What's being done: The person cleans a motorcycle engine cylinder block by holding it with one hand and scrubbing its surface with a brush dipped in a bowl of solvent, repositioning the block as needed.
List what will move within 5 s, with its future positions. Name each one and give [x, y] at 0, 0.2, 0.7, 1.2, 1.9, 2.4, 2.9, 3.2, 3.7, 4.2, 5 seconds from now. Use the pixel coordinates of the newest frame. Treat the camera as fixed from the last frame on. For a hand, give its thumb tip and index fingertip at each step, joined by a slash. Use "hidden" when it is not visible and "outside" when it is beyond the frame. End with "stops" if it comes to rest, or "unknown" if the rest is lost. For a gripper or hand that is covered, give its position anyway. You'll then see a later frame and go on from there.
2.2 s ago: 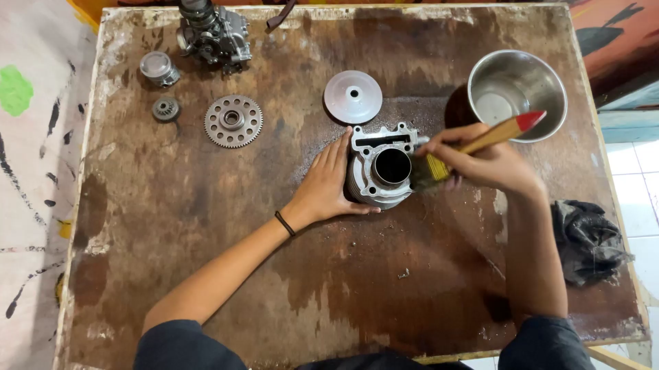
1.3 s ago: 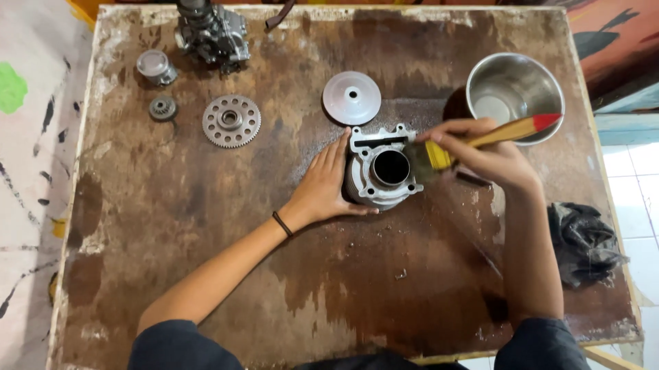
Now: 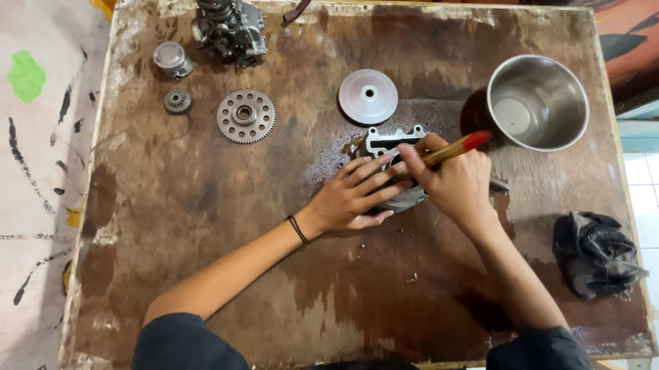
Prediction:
wooden paintbrush with red tip and yellow ferrule: [437, 157] [433, 157] [405, 163] [424, 157] [417, 168] [423, 172] [422, 159] [425, 161] [433, 163] stops
left hand: [390, 211]/[405, 184] [389, 212]/[406, 186] [387, 211]/[392, 166] [391, 211]/[386, 145] [391, 215]/[391, 147] [392, 215]/[392, 147] [392, 215]/[392, 151] [391, 217]/[390, 152] [393, 209]/[386, 170] [390, 206]/[388, 190] [394, 209]/[384, 159]
right hand: [403, 150]/[420, 155] [415, 157]/[423, 138] [401, 169]/[404, 164] [424, 156]/[419, 157] [415, 182]/[412, 170] [423, 181]/[417, 159] [417, 170]/[416, 160] [420, 172]/[422, 158] [425, 172]/[433, 152] [426, 174]/[431, 156] [431, 169]/[435, 165]

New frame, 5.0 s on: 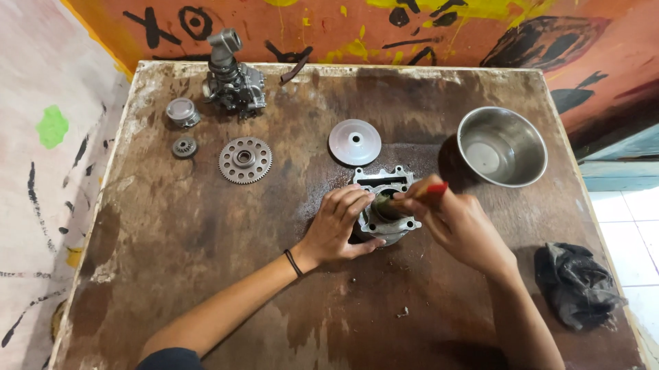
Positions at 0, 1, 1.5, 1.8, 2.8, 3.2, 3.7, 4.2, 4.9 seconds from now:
wooden paintbrush with red tip and yellow ferrule: [411, 199] [397, 202] [408, 189] [403, 191] [430, 181] [435, 191] [408, 194] [402, 196] [391, 191]
right hand: [412, 203]/[416, 200] [396, 211]/[392, 202] [406, 192]/[402, 192] [404, 194]/[403, 178] [449, 166]/[442, 171] [431, 182]/[424, 188] [390, 183]/[406, 194] [379, 208]/[402, 204] [389, 194]/[396, 187]

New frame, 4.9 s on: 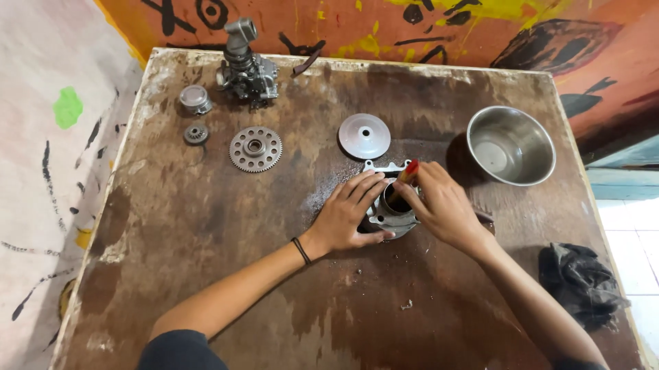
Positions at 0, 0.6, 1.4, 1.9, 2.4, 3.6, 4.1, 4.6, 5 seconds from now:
wooden paintbrush with red tip and yellow ferrule: [404, 183] [403, 181] [420, 174] [429, 181] [419, 179] [416, 188] [443, 174] [445, 189] [436, 214]
right hand: [402, 186]/[409, 180] [400, 185]/[399, 188] [419, 173]/[414, 177] [424, 182]/[426, 179] [404, 185]/[411, 188] [404, 192]/[412, 195] [454, 160]/[441, 167] [444, 188]/[439, 185] [432, 221]/[432, 211]

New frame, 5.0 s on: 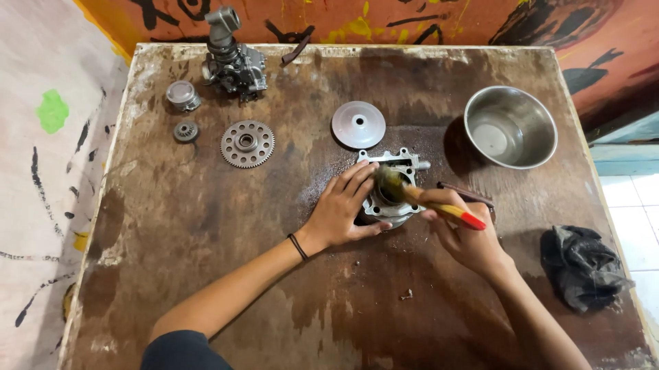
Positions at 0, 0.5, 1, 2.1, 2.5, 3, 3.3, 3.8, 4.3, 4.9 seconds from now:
wooden paintbrush with red tip and yellow ferrule: [430, 203] [436, 184] [404, 189] [403, 168] [391, 175] [399, 158] [398, 168] [405, 187] [441, 173] [431, 156]
left hand: [388, 227]/[372, 179] [386, 228]/[372, 182] [386, 233]/[371, 160] [386, 234]/[370, 159] [385, 230]/[362, 156] [386, 232]/[367, 158] stops
right hand: [426, 211]/[426, 200] [423, 189]/[417, 177] [395, 204]/[397, 194] [387, 173]/[398, 170] [378, 183]/[389, 177] [385, 167]/[397, 163] [383, 177]/[396, 174] [395, 191]/[396, 189] [416, 188]/[415, 167] [410, 169]/[405, 162]

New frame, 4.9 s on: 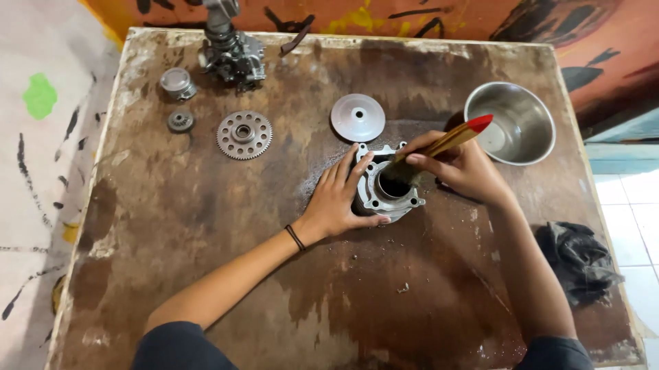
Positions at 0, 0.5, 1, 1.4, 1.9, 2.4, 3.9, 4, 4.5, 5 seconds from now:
wooden paintbrush with red tip and yellow ferrule: [435, 148] [421, 156] [407, 186] [387, 158] [391, 154] [393, 151] [402, 124] [382, 140] [414, 124] [428, 144]
left hand: [386, 223]/[370, 151] [387, 224]/[360, 145] [382, 224]/[354, 143] [384, 226]/[350, 139] [385, 223]/[356, 144] [387, 224]/[354, 140] [385, 220]/[353, 140] [387, 219]/[362, 147] [387, 223]/[353, 149] [389, 226]/[353, 150]
right hand: [413, 161]/[407, 154] [397, 162]/[396, 151] [384, 189]/[378, 175] [371, 164]/[370, 156] [372, 164]/[367, 147] [377, 168]/[377, 164] [390, 118]/[401, 125] [367, 142]/[380, 140] [402, 116]/[413, 123] [405, 152]/[399, 144]

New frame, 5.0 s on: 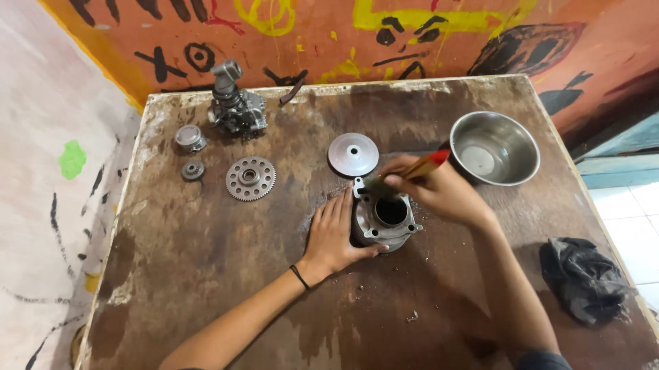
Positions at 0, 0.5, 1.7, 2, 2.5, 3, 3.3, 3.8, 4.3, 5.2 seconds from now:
wooden paintbrush with red tip and yellow ferrule: [408, 173] [512, 131] [448, 213] [433, 226] [396, 236] [401, 232] [420, 214] [398, 226] [405, 222] [428, 196]
left hand: [386, 253]/[345, 184] [384, 248]/[343, 181] [383, 247]/[367, 191] [383, 247]/[371, 195] [381, 249]/[374, 195] [380, 250]/[374, 198] [385, 247]/[372, 199] [385, 250]/[372, 199] [383, 251]/[353, 183] [384, 252]/[355, 185]
right hand: [388, 182]/[382, 175] [495, 131]/[503, 131] [429, 212]/[423, 203] [413, 226]/[410, 220] [381, 243]/[379, 225] [390, 227]/[396, 226] [407, 226]/[410, 220] [391, 236]/[386, 226] [398, 235]/[389, 227] [415, 212]/[410, 208]

